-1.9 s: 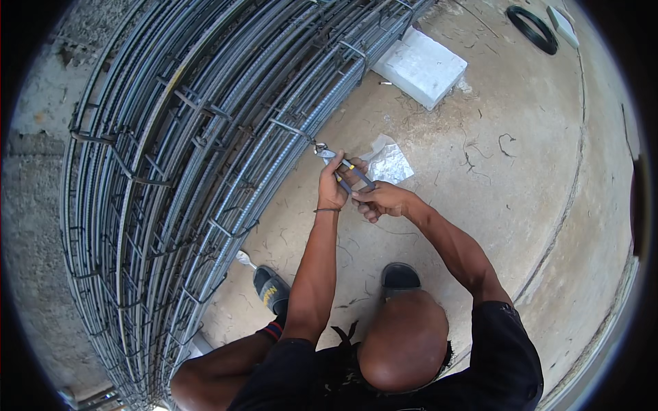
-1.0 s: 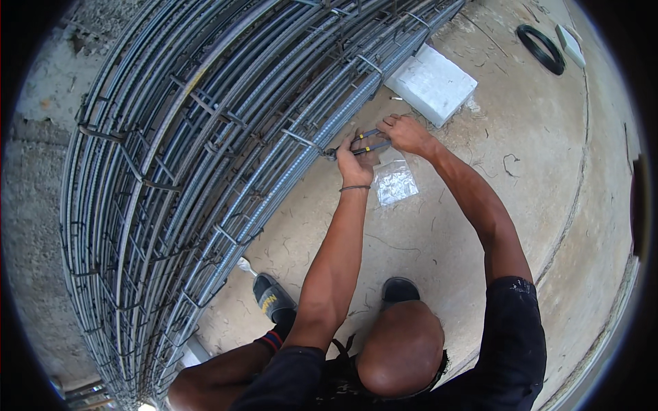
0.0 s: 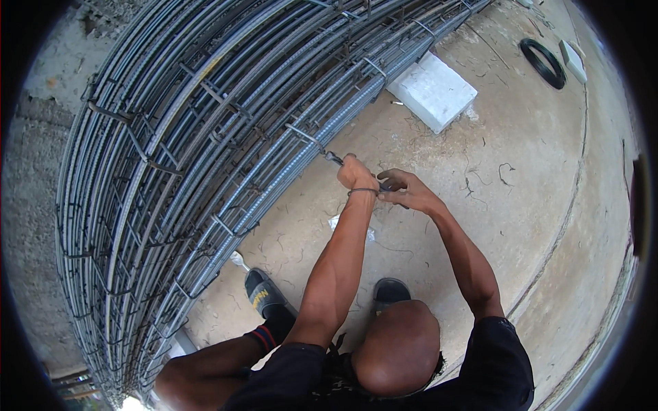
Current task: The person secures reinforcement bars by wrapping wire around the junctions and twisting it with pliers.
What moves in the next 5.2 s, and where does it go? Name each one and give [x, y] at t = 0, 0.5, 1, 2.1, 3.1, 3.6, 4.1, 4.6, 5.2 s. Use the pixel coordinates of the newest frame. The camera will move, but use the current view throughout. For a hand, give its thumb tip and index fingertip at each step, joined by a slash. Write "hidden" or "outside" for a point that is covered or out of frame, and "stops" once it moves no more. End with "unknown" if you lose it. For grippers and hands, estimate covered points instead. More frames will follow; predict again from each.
steel pincer pliers with dark and yellow handles: [359, 174] [346, 190] [350, 216] [335, 251] [321, 238] [354, 204] [358, 216] stops
left hand: [351, 153]/[357, 160] [342, 173]/[353, 177] [347, 191]/[345, 204] [329, 229]/[328, 242] [303, 226]/[314, 227] [247, 284]/[244, 279] [248, 281]/[248, 275] [270, 233]/[269, 223] [273, 249]/[273, 241]
right hand: [381, 193]/[383, 184] [368, 204]/[351, 211] [385, 199]/[385, 202] [333, 158]/[330, 157] [327, 258]/[322, 243] [373, 221]/[368, 205] [351, 260]/[350, 252] [489, 187]/[490, 184] [509, 174]/[510, 173]

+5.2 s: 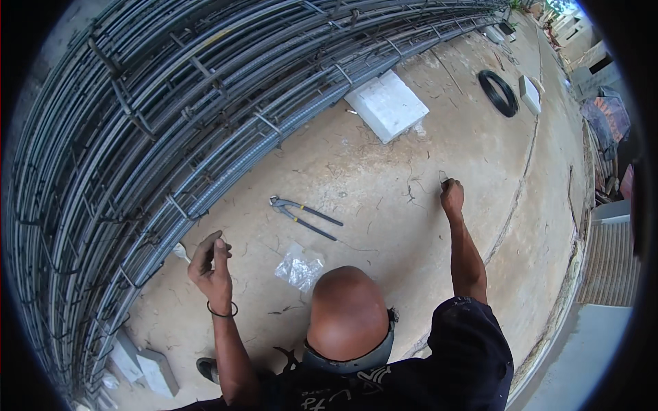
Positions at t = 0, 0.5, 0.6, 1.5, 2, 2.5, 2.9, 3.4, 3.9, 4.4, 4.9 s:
curled piece of thin tie wire: [443, 177] [289, 210] [282, 224] [326, 176] [333, 131] [289, 110] [279, 125] [278, 138] [286, 140] [287, 139] [281, 137]
left hand: [219, 241]/[219, 235] [275, 210]/[279, 204] [277, 221]/[278, 217] [281, 137]/[247, 116] [276, 131]/[250, 100] [253, 152]/[260, 149] [259, 152]/[265, 143] [261, 147]/[267, 145] [272, 144]/[277, 145] [284, 138]/[287, 141] [287, 147]/[280, 146]
right hand: [445, 184]/[445, 183] [311, 220]/[305, 223] [304, 228]/[297, 228] [334, 182]/[332, 179] [336, 138]/[333, 134] [299, 101]/[298, 99] [291, 107]/[288, 106] [285, 120]/[286, 120] [296, 143]/[290, 138] [294, 138]/[299, 140] [280, 118]/[293, 116]

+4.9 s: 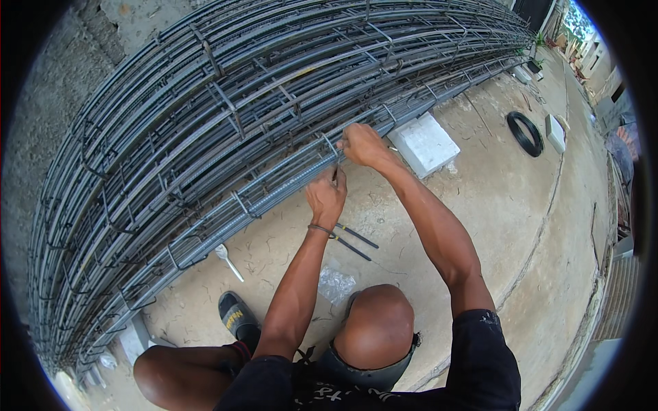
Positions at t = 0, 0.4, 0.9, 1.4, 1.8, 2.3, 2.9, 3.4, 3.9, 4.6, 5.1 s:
steel pincer pliers with dark and yellow handles: [344, 234] [344, 234] [344, 234] [344, 238] [349, 245] [381, 142] [371, 146] [373, 133] [379, 179] [378, 177] [374, 176]
left hand: [342, 169]/[335, 169] [333, 153]/[329, 156] [377, 175]/[378, 172] [341, 165]/[338, 168] [340, 165]/[342, 163] [350, 169]/[349, 161] [361, 168]/[354, 158] [365, 168]/[357, 157] [371, 174]/[384, 170] [367, 150]/[380, 148] [360, 147]/[378, 147]
right hand: [338, 144]/[349, 144] [351, 161]/[347, 166] [344, 192]/[341, 192] [343, 255]/[353, 234] [352, 257]/[351, 253] [413, 161]/[399, 137] [401, 157]/[391, 136] [405, 124]/[403, 115] [419, 206]/[402, 205] [412, 189]/[393, 178] [401, 184]/[386, 169]

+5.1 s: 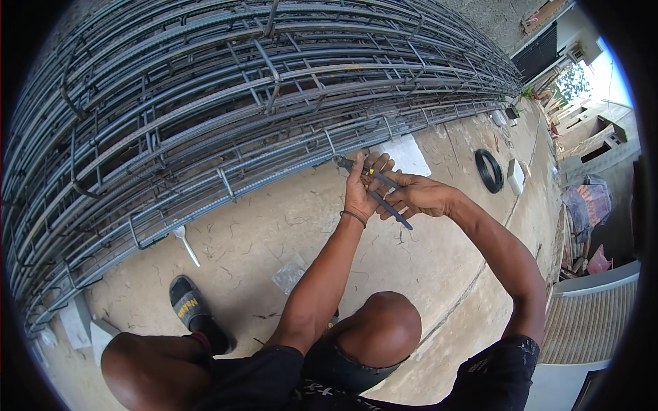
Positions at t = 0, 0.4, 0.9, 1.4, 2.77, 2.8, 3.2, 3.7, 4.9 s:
steel pincer pliers with dark and yellow handles: [371, 184] [369, 187] [375, 186] [379, 156] [378, 169] [378, 169] [379, 162] [381, 174] [365, 261]
left hand: [359, 152]/[375, 156] [361, 158]/[371, 163] [364, 152]/[366, 168] [358, 138]/[366, 145] [360, 145]/[369, 149] [356, 144]/[363, 152] [359, 136]/[363, 152] [378, 170]/[385, 176] [331, 162]/[338, 153]
right hand: [393, 196]/[377, 178] [393, 205]/[377, 184] [390, 201]/[381, 194] [400, 170]/[403, 161] [397, 188]/[403, 196] [396, 189]/[401, 198] [409, 179]/[406, 149] [394, 187]/[400, 203] [371, 275]/[369, 259]

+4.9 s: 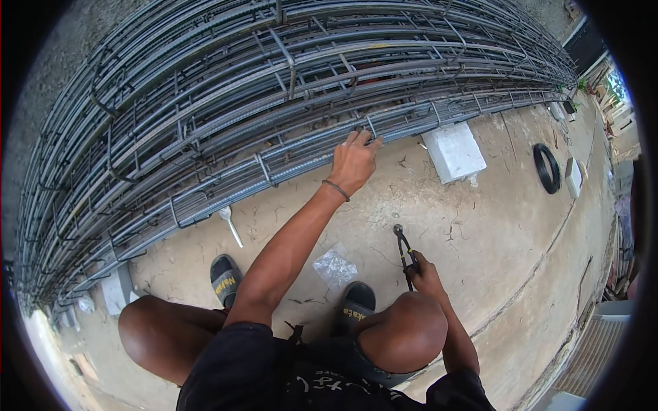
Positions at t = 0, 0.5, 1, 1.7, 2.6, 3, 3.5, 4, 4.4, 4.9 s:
left hand: [373, 149]/[380, 139] [378, 155]/[379, 140] [205, 272]/[206, 265] [124, 254]/[125, 256] [125, 246]/[128, 248] [114, 304]/[117, 305] [159, 258]/[153, 254] [169, 260]/[163, 257] [177, 301]/[177, 299] [106, 283]/[94, 265]
right hand: [413, 270]/[413, 253] [415, 256]/[417, 243] [367, 230]/[358, 221] [333, 221]/[327, 212] [331, 230]/[326, 218] [340, 235]/[335, 223] [333, 232]/[330, 220] [320, 250]/[318, 234] [276, 259]/[275, 242] [155, 297]/[161, 278]

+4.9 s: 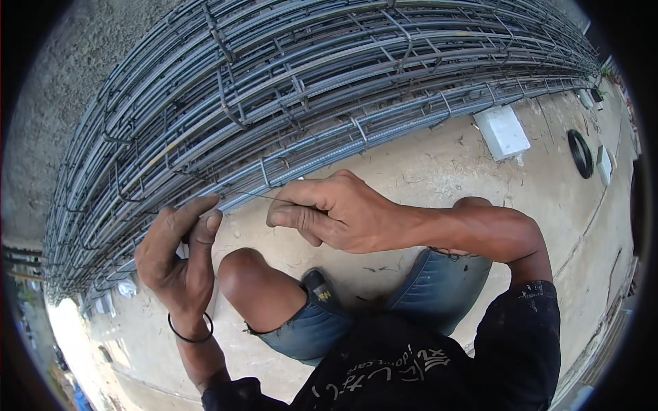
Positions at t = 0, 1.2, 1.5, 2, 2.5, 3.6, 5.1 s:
thin strand of tie wire: [250, 194] [328, 127] [331, 123] [350, 130] [346, 140] [356, 162] [367, 103]
left hand: [219, 214]/[206, 193] [315, 110]/[320, 106] [337, 128]/[342, 120] [346, 149]/[357, 148] [342, 159]/[350, 158] [341, 186]/[341, 188] [349, 113]/[369, 118]
right hand: [281, 232]/[278, 218] [343, 134]/[343, 138] [347, 137]/[350, 135] [356, 144]/[360, 139] [357, 134]/[355, 138] [384, 185]/[373, 169] [402, 116]/[396, 101]

